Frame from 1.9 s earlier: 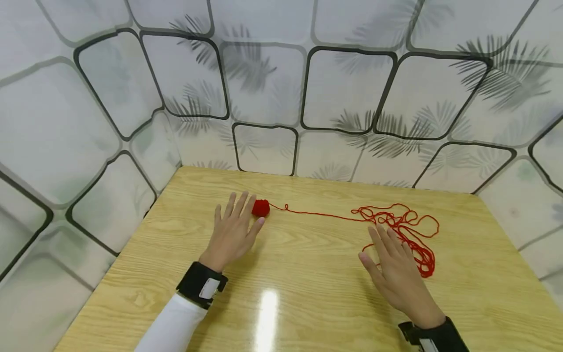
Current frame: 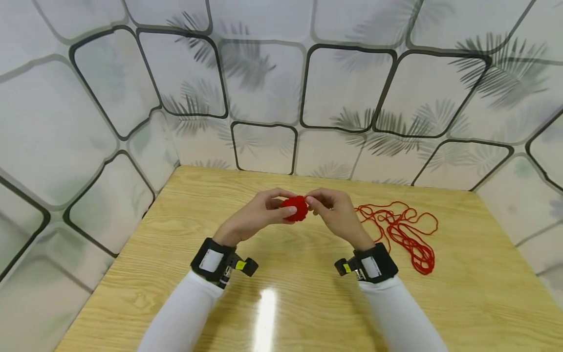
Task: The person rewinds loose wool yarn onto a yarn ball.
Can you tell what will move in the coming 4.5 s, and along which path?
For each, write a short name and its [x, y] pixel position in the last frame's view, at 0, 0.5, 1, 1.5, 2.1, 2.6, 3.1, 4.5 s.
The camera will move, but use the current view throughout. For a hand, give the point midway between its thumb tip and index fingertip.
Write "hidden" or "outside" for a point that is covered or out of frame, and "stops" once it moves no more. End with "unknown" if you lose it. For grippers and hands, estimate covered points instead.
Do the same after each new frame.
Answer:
red yarn ball: [296, 208] [306, 210] [301, 189] [290, 179] [297, 207] [302, 223] [314, 244] [282, 185]
loose red yarn: [403, 231] [404, 230] [404, 230] [400, 233] [402, 237] [357, 240] [359, 240] [403, 245]
left hand: [295, 204] [301, 206] [296, 184] [289, 174] [302, 202] [308, 219] [316, 240] [286, 183]
right hand: [306, 200] [310, 209] [307, 221] [307, 237] [329, 224] [340, 196] [340, 173] [329, 230]

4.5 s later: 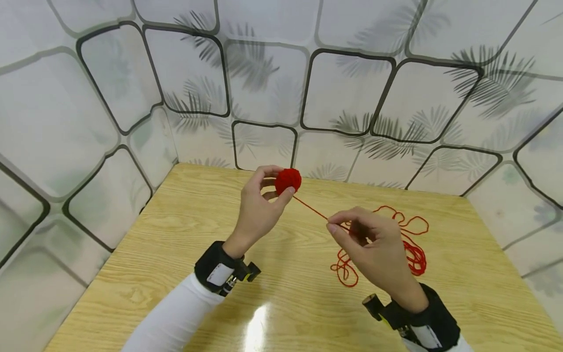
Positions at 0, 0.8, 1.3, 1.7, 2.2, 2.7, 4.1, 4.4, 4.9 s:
red yarn ball: [288, 182] [322, 231] [333, 220] [325, 173] [320, 181] [323, 211] [308, 176] [317, 200] [332, 220]
loose red yarn: [400, 242] [367, 242] [364, 239] [401, 238] [409, 236] [368, 236] [410, 242] [414, 240] [375, 242]
left hand: [289, 181] [322, 230] [330, 217] [323, 171] [320, 179] [323, 208] [308, 174] [318, 199] [329, 217]
right hand: [331, 226] [341, 160] [330, 181] [322, 201] [331, 197] [335, 159] [325, 213] [338, 195] [341, 180]

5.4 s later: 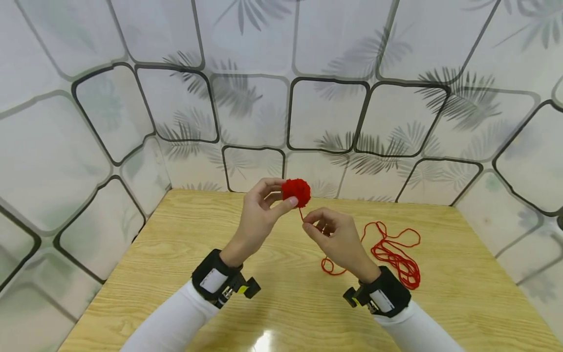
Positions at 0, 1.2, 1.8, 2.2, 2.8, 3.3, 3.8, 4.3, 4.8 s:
red yarn ball: [296, 193] [309, 211] [304, 207] [311, 229] [302, 205] [295, 221] [305, 250] [290, 228] [291, 247]
left hand: [292, 193] [303, 211] [303, 207] [311, 227] [296, 203] [293, 219] [299, 243] [287, 226] [287, 244]
right hand: [305, 224] [312, 213] [312, 219] [320, 203] [308, 218] [304, 230] [304, 231] [298, 249] [308, 255]

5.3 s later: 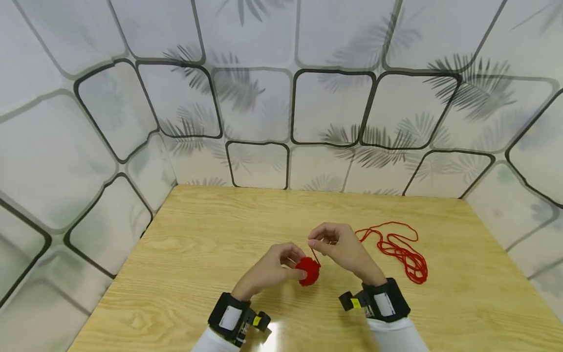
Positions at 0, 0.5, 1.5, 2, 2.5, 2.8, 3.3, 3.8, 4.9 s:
red yarn ball: [307, 271] [294, 211] [308, 258] [301, 236] [318, 279] [306, 258] [303, 231] [318, 263] [306, 258]
loose red yarn: [400, 249] [400, 249] [402, 253] [399, 258] [407, 274] [394, 271] [378, 281] [342, 282] [333, 282]
left hand: [306, 264] [289, 212] [299, 252] [301, 239] [312, 271] [297, 253] [299, 229] [311, 253] [306, 249]
right hand: [310, 240] [303, 251] [309, 253] [309, 271] [326, 242] [315, 251] [311, 258] [321, 236] [318, 229]

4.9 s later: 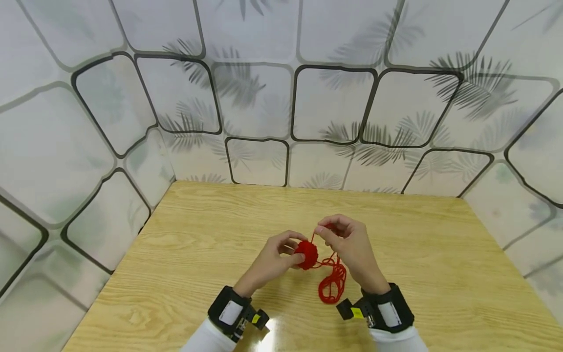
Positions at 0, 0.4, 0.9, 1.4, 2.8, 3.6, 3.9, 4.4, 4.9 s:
red yarn ball: [305, 255] [308, 272] [296, 232] [284, 212] [306, 255] [309, 255] [298, 224] [294, 209] [297, 225]
loose red yarn: [333, 280] [334, 267] [331, 274] [324, 282] [328, 272] [328, 274] [325, 276] [316, 280] [316, 272]
left hand: [306, 246] [308, 265] [290, 227] [280, 207] [309, 247] [302, 246] [291, 220] [292, 206] [301, 222]
right hand: [318, 227] [333, 208] [320, 223] [302, 247] [322, 214] [322, 217] [310, 232] [297, 252] [304, 250]

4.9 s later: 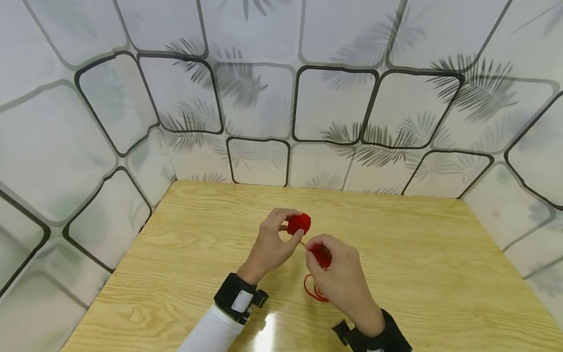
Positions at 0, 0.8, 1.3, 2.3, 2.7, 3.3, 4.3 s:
red yarn ball: [298, 225] [310, 262] [299, 223] [309, 239] [294, 217] [295, 232] [303, 249]
loose red yarn: [318, 272] [331, 270] [323, 275] stops
left hand: [302, 222] [310, 253] [294, 220] [301, 232] [286, 213] [296, 227] [294, 242]
right hand: [306, 250] [331, 207] [307, 239] [313, 230] [307, 241] [314, 242] [314, 236]

